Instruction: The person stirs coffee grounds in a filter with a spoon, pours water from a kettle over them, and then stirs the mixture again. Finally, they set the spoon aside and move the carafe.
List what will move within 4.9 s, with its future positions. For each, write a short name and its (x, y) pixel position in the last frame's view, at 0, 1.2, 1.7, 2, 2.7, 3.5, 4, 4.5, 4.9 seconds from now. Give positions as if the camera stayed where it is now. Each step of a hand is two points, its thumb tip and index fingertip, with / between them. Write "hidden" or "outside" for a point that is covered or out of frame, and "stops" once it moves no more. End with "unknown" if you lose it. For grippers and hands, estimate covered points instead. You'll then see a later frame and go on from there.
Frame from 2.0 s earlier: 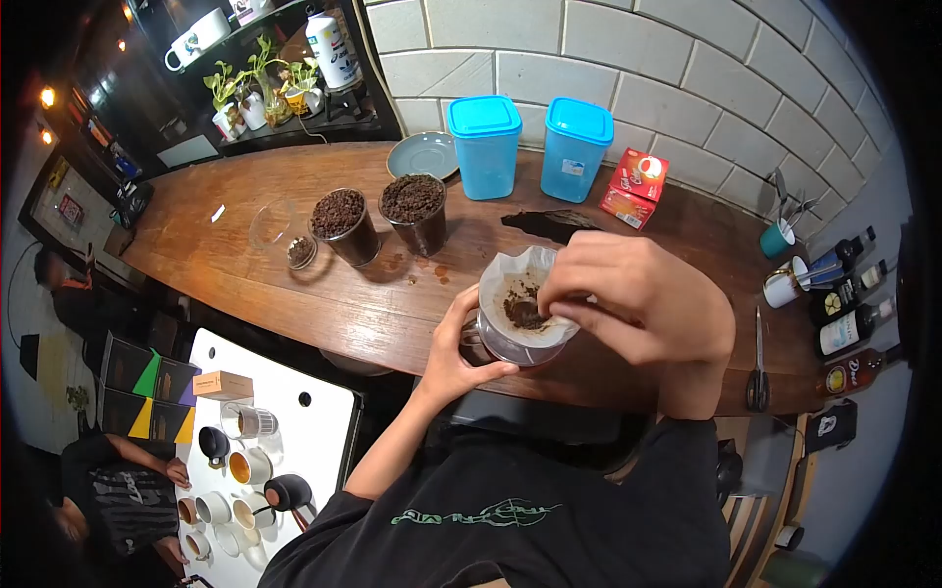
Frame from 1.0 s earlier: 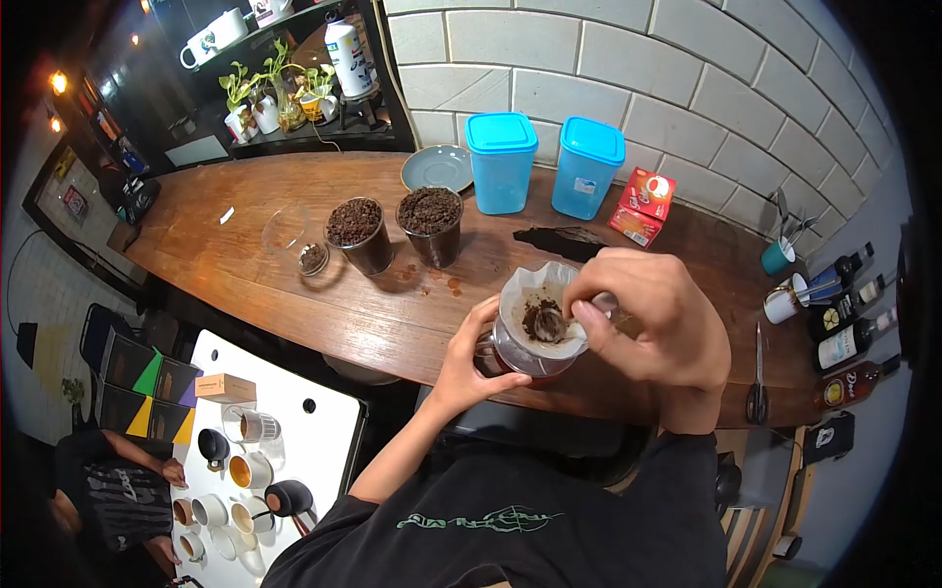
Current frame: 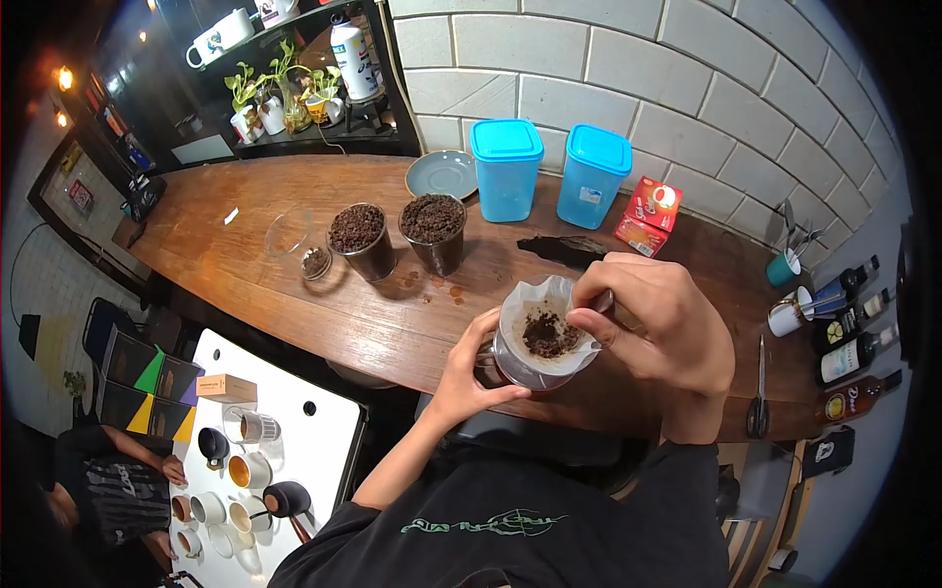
metal spoon: (571, 329) (572, 297) (584, 311) (587, 314) (549, 333) (594, 317) (602, 317) stops
right hand: (571, 327)/(587, 305) (585, 301)/(586, 288) (635, 318)/(599, 309) (643, 318)/(603, 310) (558, 334)/(558, 320) (623, 296)/(614, 289) (685, 460)/(676, 470) (502, 556)/(507, 551) (384, 554)/(384, 546)

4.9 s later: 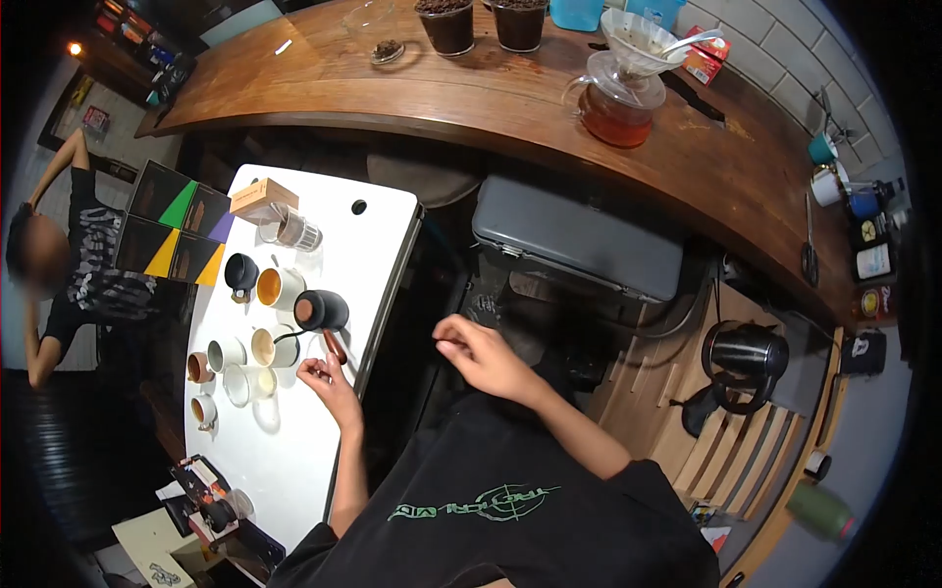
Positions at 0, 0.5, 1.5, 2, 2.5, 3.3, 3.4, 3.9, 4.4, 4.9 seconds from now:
black gooseneck kettle: (321, 310) (320, 312) (336, 312) (521, 278) (795, 150) (796, 46) (793, 35) (773, 8) outside outside
left hand: (325, 356)/(318, 360) (327, 365)/(346, 371) (353, 377)/(365, 387) (424, 360)/(421, 372) (548, 259)/(541, 281) (577, 174)/(569, 141) (579, 170)/(563, 124) (555, 143)/(551, 117) (550, 136)/(550, 125) (545, 128)/(546, 134)
right hand: (442, 345)/(442, 336) (327, 346)/(337, 352) (345, 332)/(352, 355) (536, 315)/(534, 346) (830, 185)/(817, 234) (830, 71)/(829, 112) (825, 58)/(826, 99) (804, 25)/(808, 64) (788, 5)/(794, 44) outside/(786, 33)

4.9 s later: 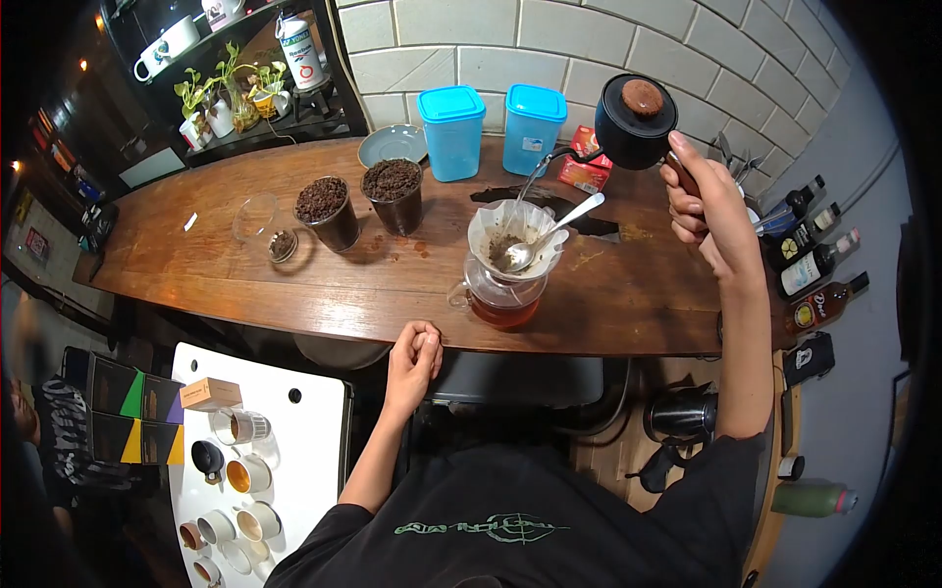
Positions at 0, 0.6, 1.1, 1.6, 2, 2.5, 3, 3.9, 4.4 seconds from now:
black gooseneck kettle: (634, 122) (628, 121) (617, 121) (630, 122) (612, 117) (621, 120) (650, 137) (657, 164) (709, 224)
left hand: (437, 334)/(438, 337) (436, 331)/(438, 333) (435, 331)/(439, 334) (435, 330)/(438, 333) (434, 331)/(438, 334) (434, 331)/(438, 334) (434, 330)/(438, 333) (442, 361)/(444, 364) (471, 429)/(472, 432)
right hand: (677, 131)/(679, 183) (669, 132)/(672, 181) (655, 131)/(662, 181) (667, 131)/(670, 177) (650, 123)/(656, 173) (658, 129)/(665, 175) (687, 146)/(691, 196) (701, 163)/(704, 205) (744, 233)/(741, 264)

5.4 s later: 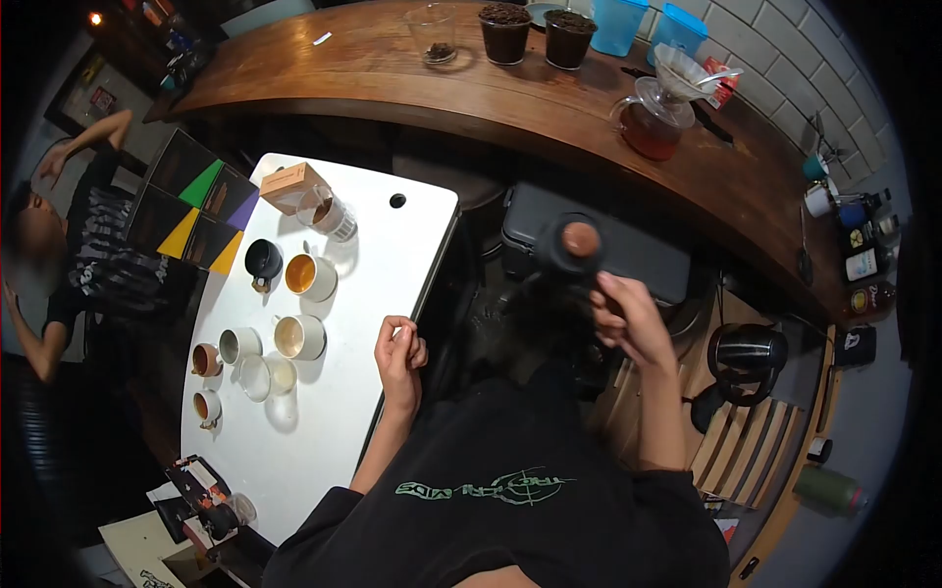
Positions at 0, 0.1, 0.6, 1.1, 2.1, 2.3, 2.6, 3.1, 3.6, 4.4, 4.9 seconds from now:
black gooseneck kettle: (571, 247) (518, 239) (394, 236) (387, 242) stops
left hand: (407, 324)/(413, 331) (397, 334)/(402, 340) (377, 356)/(384, 367) (382, 342)/(388, 353) (649, 301)/(629, 318) (691, 291)/(674, 308) (715, 296)/(700, 313) (701, 274)/(690, 290) (745, 301)/(738, 267) (764, 312)/(757, 312) (719, 266)/(717, 277)
right hand: (606, 271)/(604, 304) (548, 258)/(551, 289) (409, 250)/(418, 272) (398, 251)/(407, 275) (812, 397)/(816, 395) (830, 400)/(841, 399) (828, 400)/(834, 390) (831, 359)/(832, 358) (746, 318)/(752, 309) (766, 306)/(753, 314) (774, 280)/(756, 279)

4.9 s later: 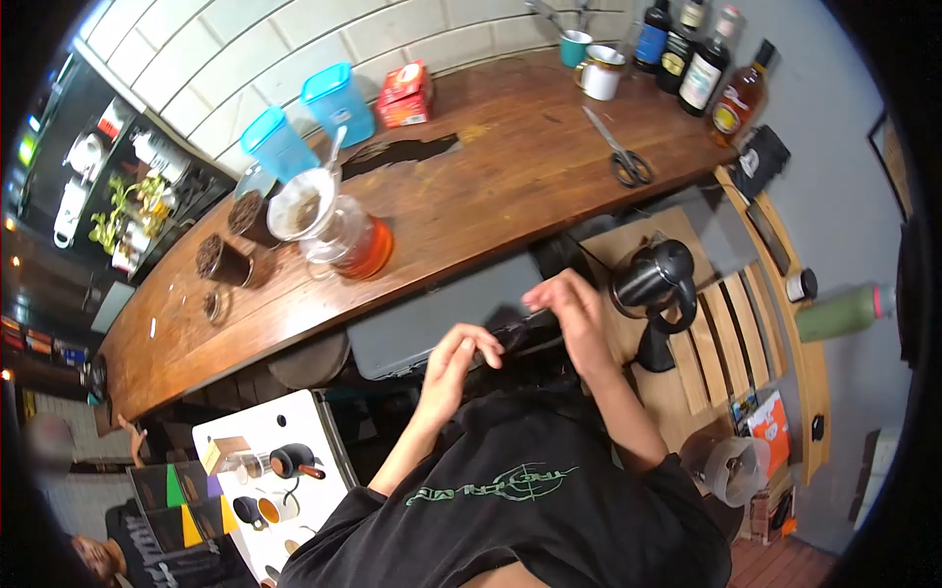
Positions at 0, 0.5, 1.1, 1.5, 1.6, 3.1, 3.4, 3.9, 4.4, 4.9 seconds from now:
metal spoon: (334, 154) (334, 154) (336, 168) (310, 177) (308, 176) (304, 192) (300, 177) (299, 176) (294, 177) (304, 186)
left hand: (475, 342)/(491, 341) (308, 312)/(293, 305) (308, 261)/(306, 256) (326, 268)/(288, 230) (328, 269)/(290, 229) (331, 272)/(299, 231) (331, 273)/(298, 231) unknown
right hand: (559, 283)/(543, 294) (383, 184)/(390, 193) (322, 148)/(344, 157) (301, 169)/(309, 163) (298, 168)/(307, 164) (297, 188)/(302, 178) (289, 159)/(300, 153) (291, 168)/(295, 160) (285, 171)/(292, 162) (295, 174)/(303, 169)

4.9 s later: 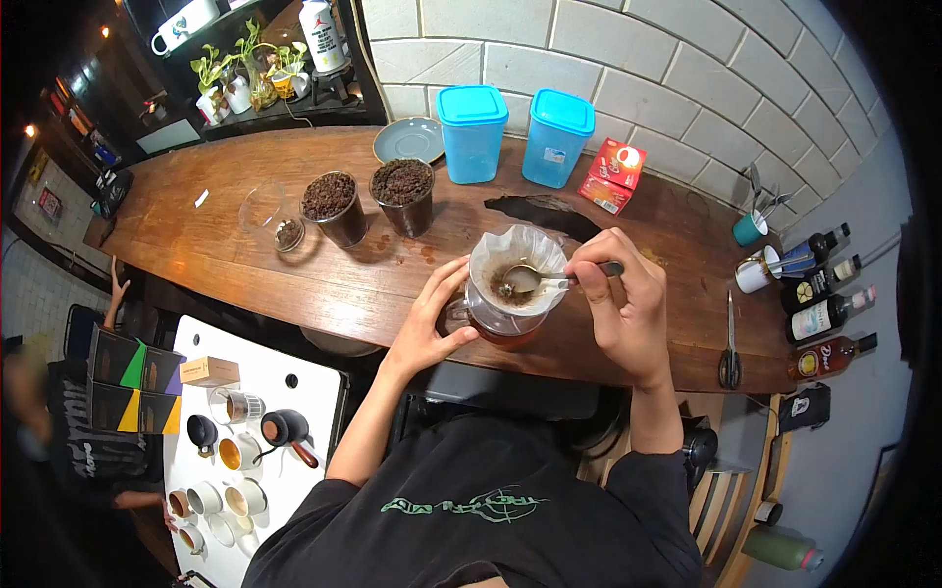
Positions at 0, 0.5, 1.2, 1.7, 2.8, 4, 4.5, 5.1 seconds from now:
metal spoon: (561, 276) (560, 266) (562, 273) (576, 284) (567, 271) (554, 292) (548, 298) (543, 294)
left hand: (486, 337)/(471, 265) (486, 337)/(469, 266) (487, 335)/(468, 267) (508, 348)/(471, 261) (503, 335)/(469, 261) (502, 335)/(469, 263) unknown
right hand: (571, 267)/(580, 266) (563, 273)/(573, 263) (578, 255)/(579, 259) (587, 277)/(598, 274) (586, 264)/(591, 260) (562, 293)/(571, 285) (560, 312)/(563, 299) (553, 305)/(559, 296)

